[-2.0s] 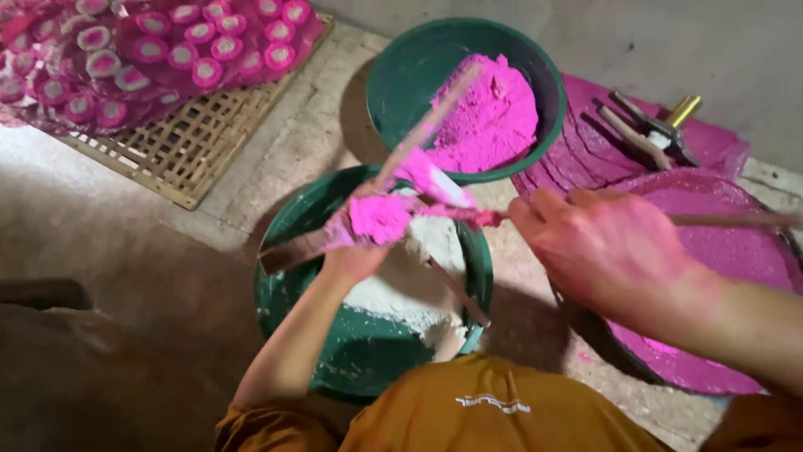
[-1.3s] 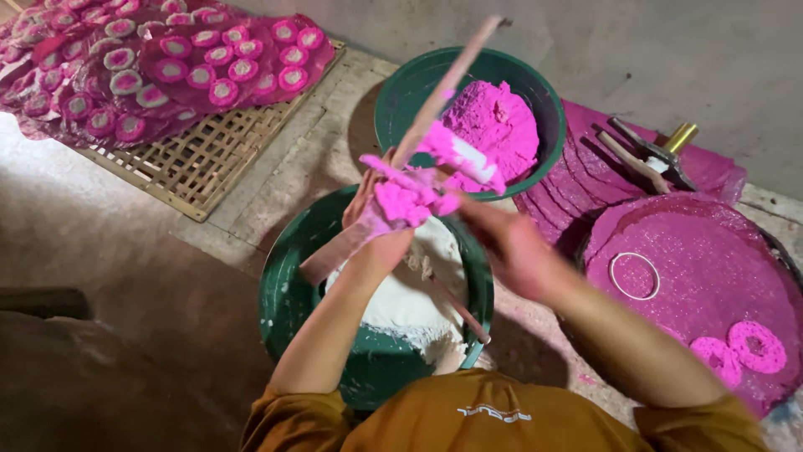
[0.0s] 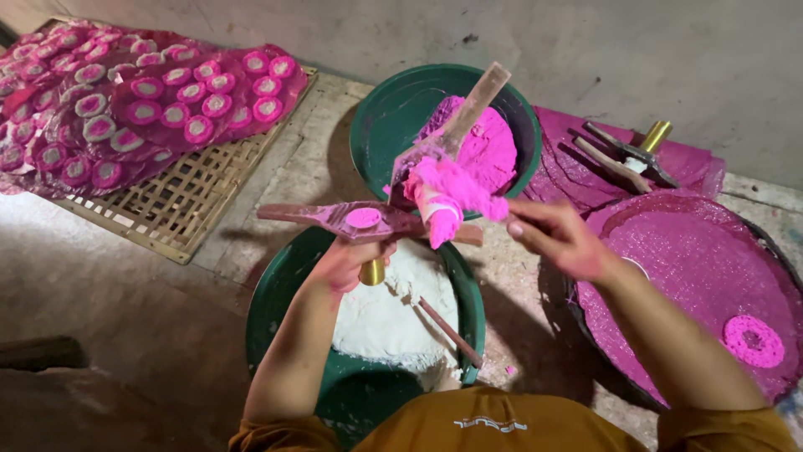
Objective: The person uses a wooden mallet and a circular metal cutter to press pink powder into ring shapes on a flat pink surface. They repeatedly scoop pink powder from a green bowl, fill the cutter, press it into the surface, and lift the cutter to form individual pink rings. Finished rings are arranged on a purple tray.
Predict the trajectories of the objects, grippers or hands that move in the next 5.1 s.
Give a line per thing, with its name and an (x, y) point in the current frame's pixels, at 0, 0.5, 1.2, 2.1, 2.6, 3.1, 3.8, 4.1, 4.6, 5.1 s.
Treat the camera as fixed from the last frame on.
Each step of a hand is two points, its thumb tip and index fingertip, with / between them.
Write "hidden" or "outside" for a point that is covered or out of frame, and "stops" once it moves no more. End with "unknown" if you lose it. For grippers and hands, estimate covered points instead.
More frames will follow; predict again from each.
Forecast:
wooden dough press with brass nozzle, pink-stained: (383, 211) (393, 212) (469, 259) outside outside outside outside outside outside (798, 356)
wooden spatula with pink dough: (499, 208) (506, 191) hidden (512, 180) stops
thin white ring mold: (631, 276) (631, 276) (631, 276) (631, 276) (631, 276) (631, 276) (700, 366) (710, 374) stops
round tray lined with pink mesh: (688, 299) (688, 299) (688, 299) (688, 299) (695, 321) (734, 323) (722, 320) stops
left hand: (385, 248)/(391, 235) (379, 249)/(393, 227) (452, 309)/(474, 293) outside/(767, 440) (610, 293)/(612, 282) (704, 392)/(666, 325) (741, 404)/(719, 320) (758, 298)/outside (693, 263)/(712, 274) (686, 269)/(703, 277)
right hand: (514, 228)/(495, 204) (513, 208)/(505, 182) (541, 219)/(522, 137) outside outside outside outside outside outside outside

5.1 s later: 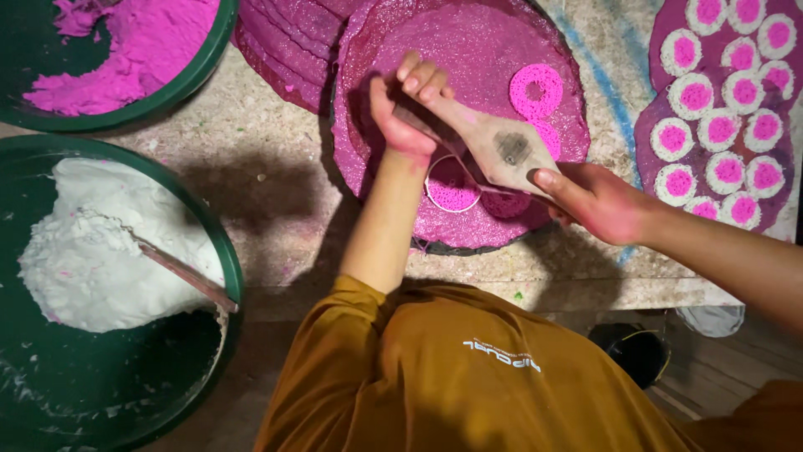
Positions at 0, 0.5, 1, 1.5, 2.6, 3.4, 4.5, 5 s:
wooden dough press with brass nozzle, pink-stained: (496, 153) (472, 163) (646, 149) (658, 180) (440, 129) (412, 107) (473, 66) (564, 99)
thin white ring mold: (453, 183) (453, 183) (453, 183) (458, 180) (399, 154) (399, 154) (399, 154) (406, 141)
left hand: (383, 77)/(402, 83) (365, 88)/(382, 95) (465, 208)/(455, 121) (456, 214)/(459, 141) (286, 61)/(328, 80) (263, 38)/(304, 66) (371, 122)/(365, 86) (413, 182)/(395, 94)
right hand: (542, 173)/(553, 208) (517, 184)/(532, 231) (715, 199)/(628, 196) (713, 244)/(619, 219) (489, 135)/(496, 188) (443, 124)/(456, 120) (507, 93)/(503, 122) (596, 163)/(551, 170)

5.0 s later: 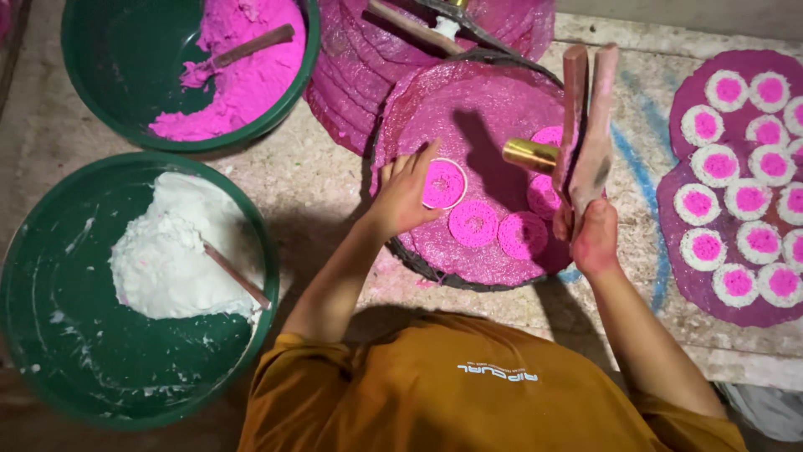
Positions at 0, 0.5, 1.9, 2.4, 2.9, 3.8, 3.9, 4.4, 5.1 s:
wooden dough press with brass nozzle, pink-stained: (577, 153) (571, 211) (181, 266) (67, 246) (65, 132) (24, 51) (25, 50) (19, 53) outside
wooden spatula with pink dough: (246, 49) (246, 49) (246, 49) (246, 49) (246, 49) (220, 50) (207, 45) (221, 75) (182, 104)
thin white ring mold: (440, 183) (442, 118) stops
left hand: (443, 215)/(435, 140) (504, 212)/(541, 201) (188, 317)/(199, 300) (132, 277)/(140, 249) (92, 133)/(41, 102) (50, 46)/(3, 32) (49, 46)/(1, 31) (42, 44)/outside outside
right hand: (604, 206)/(566, 215) (576, 282)/(587, 260) (119, 312)/(33, 233) (87, 262)/(45, 222) (96, 152)/(26, 124) (197, 53)/(191, 40) (187, 48)/(185, 37) (211, 80)/(210, 72) (168, 113)/(149, 101)

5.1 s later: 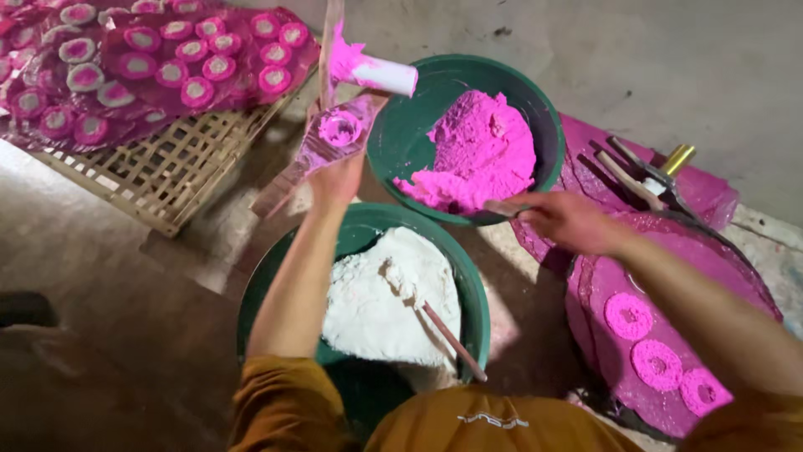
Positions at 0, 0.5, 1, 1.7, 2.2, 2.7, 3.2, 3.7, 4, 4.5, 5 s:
wooden dough press with brass nozzle, pink-stained: (340, 123) (431, 277) (418, 282) (403, 278) (407, 282) (380, 248) (385, 201) (343, 154) (467, 211) outside outside
wooden spatula with pink dough: (502, 208) (478, 240) (513, 282) (564, 308) (572, 326) (555, 297) (464, 267) (481, 212) (472, 202) (459, 185) (459, 185)
left hand: (364, 134)/(350, 118) (460, 291)/(447, 258) (442, 299)/(438, 270) (416, 276)/(403, 239) (425, 283)/(419, 241) (407, 252)/(386, 224) (410, 206)/(397, 169) (369, 169)/(351, 142) (441, 265)/(461, 256) outside outside
right hand: (524, 222)/(504, 206) (506, 281)/(476, 251) (489, 310)/(478, 289) (546, 354)/(519, 333) (561, 360)/(526, 327) (555, 335)/(532, 298) (479, 299)/(465, 264) (500, 248)/(486, 215) (536, 160)/(530, 102) outside outside

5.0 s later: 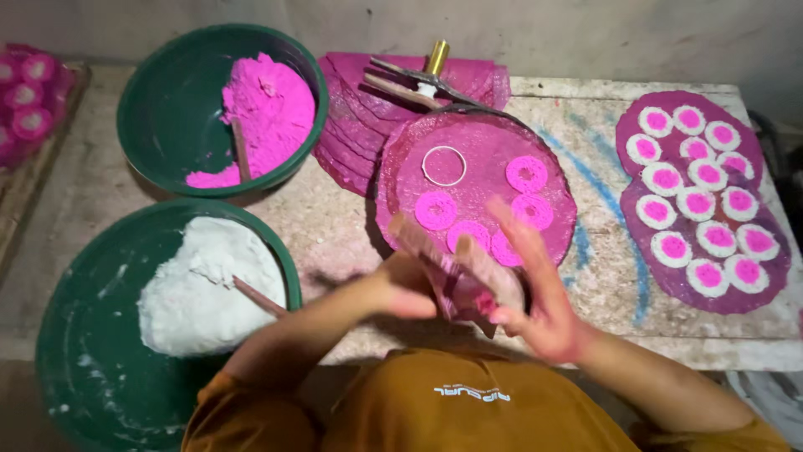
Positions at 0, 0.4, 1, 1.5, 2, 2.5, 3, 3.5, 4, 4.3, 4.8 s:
wooden dough press with brass nozzle, pink-stained: (462, 279) (583, 235) (581, 205) (595, 221) (473, 233) (450, 186) (449, 185) (443, 195) (495, 148) (541, 157) (632, 198)
thin white ring mold: (443, 166) (443, 166) (443, 166) (434, 223) (432, 221) (432, 221) (432, 221) (432, 221) (432, 221) (439, 221) (478, 183)
left hand: (459, 245)/(488, 250) (429, 157)/(429, 132) (404, 257)/(375, 232) (419, 210)/(424, 196) (387, 154)/(441, 136) (365, 149)/(373, 143) (369, 152)/(384, 148) (368, 153)/(379, 152) (430, 185)/(417, 158) (448, 249)/(433, 189) (479, 210)/(468, 149)
right hand: (501, 320)/(529, 226) (570, 312)/(549, 262) (567, 277)/(553, 237) (574, 286)/(560, 247) (533, 248)/(493, 287) (488, 196)/(495, 241) (481, 198)/(496, 230) (475, 209)/(491, 243) (525, 168)/(501, 184) (574, 194)/(530, 195) (659, 243)/(607, 226)

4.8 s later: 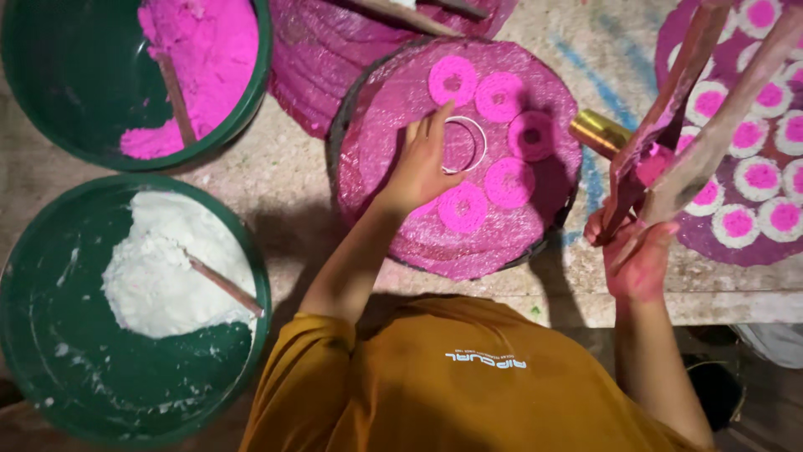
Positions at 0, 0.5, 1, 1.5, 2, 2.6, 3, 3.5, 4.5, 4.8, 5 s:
wooden dough press with brass nozzle, pink-stained: (652, 166) (658, 168) (506, 105) (498, 110) (478, 112) (650, 113) (659, 149) (659, 160) outside outside outside
thin white ring mold: (459, 144) (479, 133) (473, 135) (473, 135) (473, 135) (478, 135) (480, 130) (419, 135) (380, 147) (380, 147) hidden
left hand: (462, 176)/(446, 101) (487, 166)/(468, 85) (390, 34)/(422, 51) (399, 51)/(419, 69) (385, 45)/(404, 68) (477, 173)/(476, 101) (477, 170)/(473, 98) (426, 161)/(409, 98) outside outside outside
right hand: (680, 231)/(617, 198) (675, 229)/(620, 204) (549, 119)/(557, 167) (529, 120)/(549, 149) (511, 126)/(525, 150) (690, 160)/(635, 181) (690, 199)/(630, 209) (691, 213)/(627, 222) outside outside (38, 263)/(15, 268)

